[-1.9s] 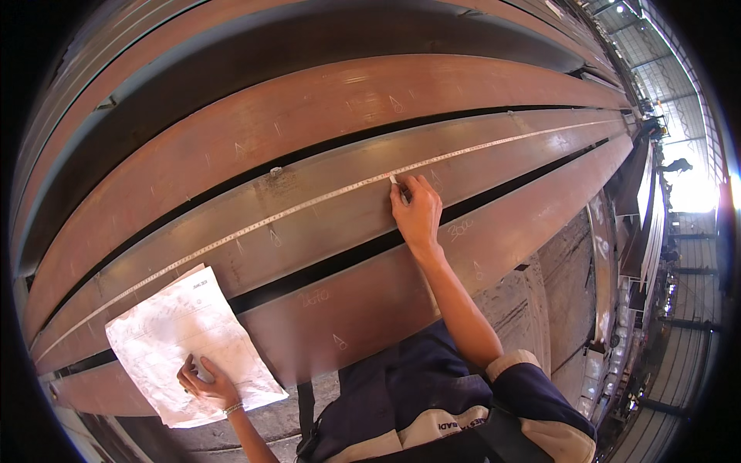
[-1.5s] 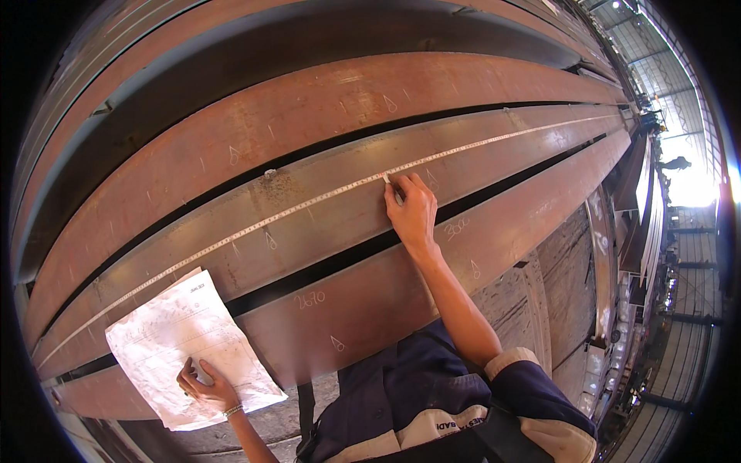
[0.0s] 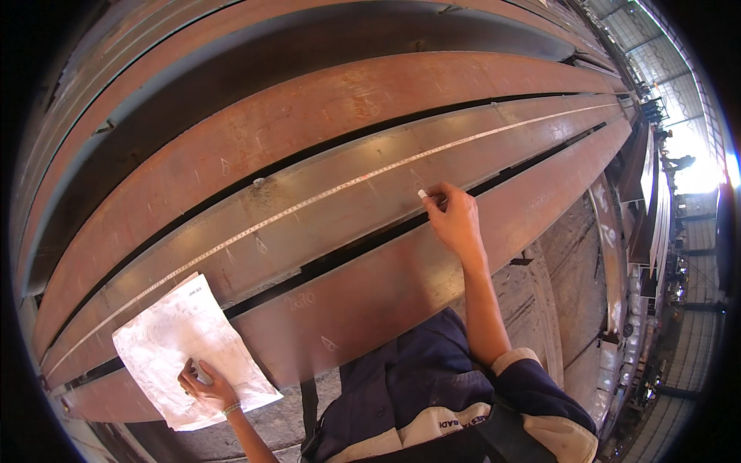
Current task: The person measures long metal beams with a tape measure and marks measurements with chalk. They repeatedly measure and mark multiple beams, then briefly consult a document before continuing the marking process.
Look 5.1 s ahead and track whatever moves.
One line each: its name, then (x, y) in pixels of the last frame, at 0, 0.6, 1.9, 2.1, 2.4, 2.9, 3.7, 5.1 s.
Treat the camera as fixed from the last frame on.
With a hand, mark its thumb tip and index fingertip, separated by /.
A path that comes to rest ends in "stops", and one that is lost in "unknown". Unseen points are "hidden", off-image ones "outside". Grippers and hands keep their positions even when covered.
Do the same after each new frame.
white chalk stick: (423, 194) (456, 168) (429, 160) (425, 160) (424, 158) (423, 159) (454, 176) (469, 142)
left hand: (197, 362)/(188, 361) (193, 362)/(185, 361) (188, 362)/(179, 366) (188, 363)/(178, 366) (188, 363)/(179, 367) (188, 363)/(178, 368) (186, 363)/(177, 369) (181, 362)/(173, 367)
right hand: (427, 199)/(430, 193) (459, 175)/(462, 171) (432, 166)/(435, 164) (429, 165)/(431, 161) (427, 164)/(428, 159) (426, 164)/(428, 159) (460, 175)/(458, 172) (473, 148)/(473, 143)

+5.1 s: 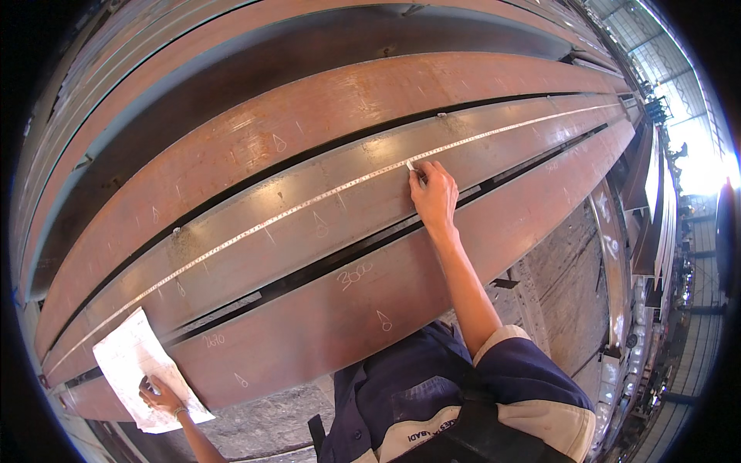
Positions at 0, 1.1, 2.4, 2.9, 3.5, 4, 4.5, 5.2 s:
white chalk stick: (410, 166) (497, 217) (533, 252) (537, 224) (499, 177) (462, 168) (455, 151) (454, 151)
left hand: (148, 375)/(143, 378) (145, 369)/(140, 373) (268, 333)/(250, 343) (258, 334)/(241, 349) (264, 343)/(248, 354) (267, 347)/(254, 358) (265, 351)/(256, 359) (264, 353)/(257, 361)
right hand: (414, 173)/(416, 166) (503, 222)/(502, 216) (535, 253)/(535, 249) (538, 227)/(537, 226) (501, 180)/(501, 179) (465, 172)/(466, 167) (459, 157)/(458, 152) (458, 158)/(457, 151)

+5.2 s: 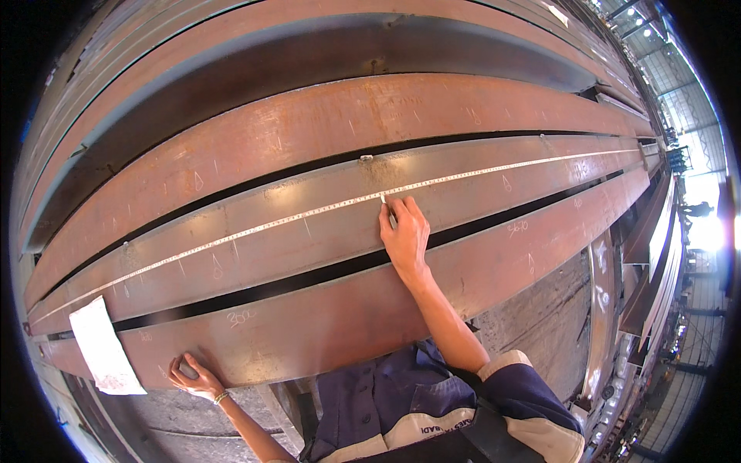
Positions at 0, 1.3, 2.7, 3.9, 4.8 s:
white chalk stick: (383, 198) (431, 215) (450, 207) (450, 189) (447, 182)
right hand: (386, 207)/(387, 198) (434, 220)/(438, 216) (452, 212)/(456, 207) (452, 196)/(455, 194) (450, 190)/(452, 185)

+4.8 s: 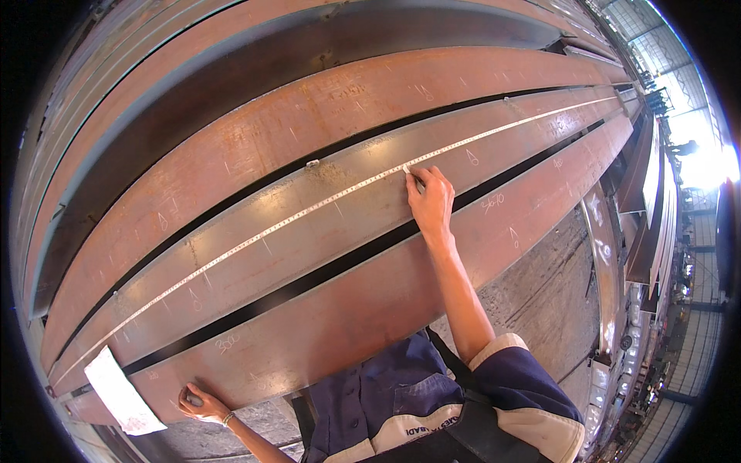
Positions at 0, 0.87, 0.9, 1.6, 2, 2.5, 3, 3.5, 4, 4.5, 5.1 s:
white chalk stick: (406, 169) (422, 179) (419, 177) (400, 172) (400, 171) (449, 182) (455, 162) (455, 155) (472, 149) (451, 150) (451, 150)
left hand: (186, 383)/(185, 389) (182, 387)/(180, 393) (182, 387)/(180, 394) (275, 346)/(263, 351) (277, 345)/(266, 350) (276, 345)/(267, 350) (267, 348)/(258, 355) (260, 351)/(254, 359) stops
right hand: (411, 176)/(412, 170) (425, 184)/(431, 182) (422, 183)/(429, 181) (402, 179)/(405, 176) (403, 179)/(405, 175) (455, 181)/(455, 175) (459, 169)/(464, 169) (459, 161)/(461, 158) (475, 155)/(477, 154) (456, 156)/(457, 154) (455, 156)/(456, 153)

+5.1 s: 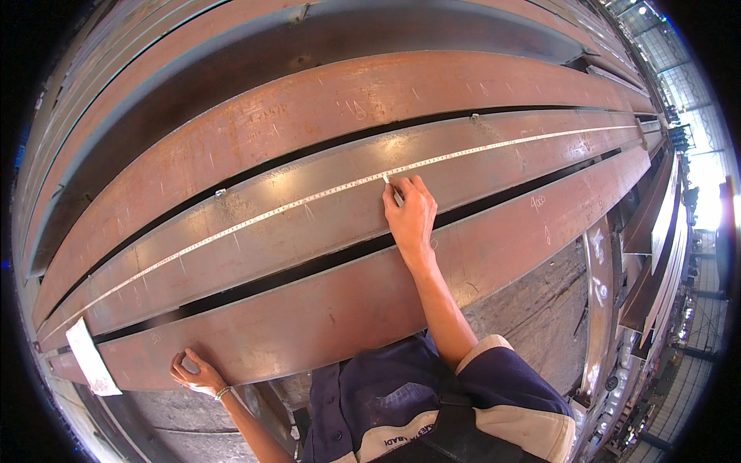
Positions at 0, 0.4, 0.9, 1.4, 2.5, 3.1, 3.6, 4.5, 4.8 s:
white chalk stick: (386, 178) (387, 187) (419, 200) (436, 187) (453, 160) (450, 161) (450, 161) (495, 183) (516, 211)
right hand: (389, 186)/(391, 182) (395, 193)/(397, 191) (427, 200)/(431, 198) (439, 194)/(443, 192) (457, 165)/(459, 162) (454, 167)/(456, 164) (454, 167)/(455, 163) (501, 187)/(503, 183) (522, 220)/(525, 215)

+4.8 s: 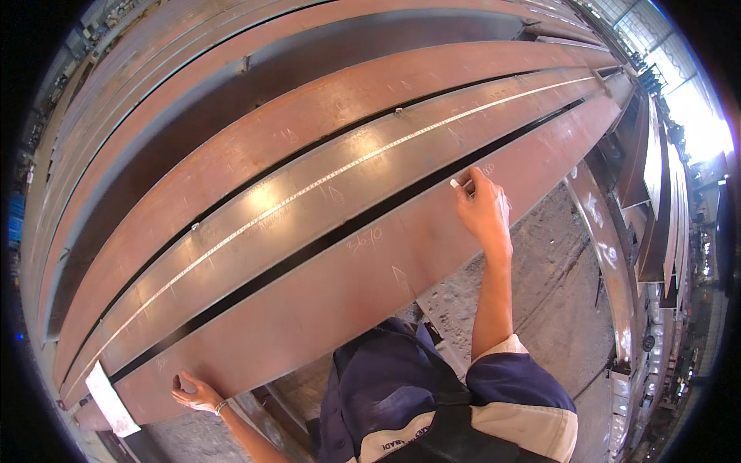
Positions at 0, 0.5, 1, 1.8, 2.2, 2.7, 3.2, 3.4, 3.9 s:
white chalk stick: (454, 183) (507, 271) hidden hidden hidden (559, 222) (506, 149) (465, 140) (433, 137)
left hand: (181, 371)/(176, 378) (265, 409)/(262, 412) (346, 369)/(334, 371) (302, 288)/(286, 306) (301, 288)/(279, 311) (306, 290)/(286, 309) (317, 300)/(299, 317) (319, 307)/(303, 322) (320, 319)/(306, 331)
right hand: (462, 189)/(465, 184) (509, 274)/(508, 267) (488, 365)/(493, 359) (543, 303)/(544, 303) (576, 284)/(577, 282) (560, 226)/(559, 228) (512, 155)/(511, 156) (471, 145)/(470, 140) (437, 141)/(440, 140)

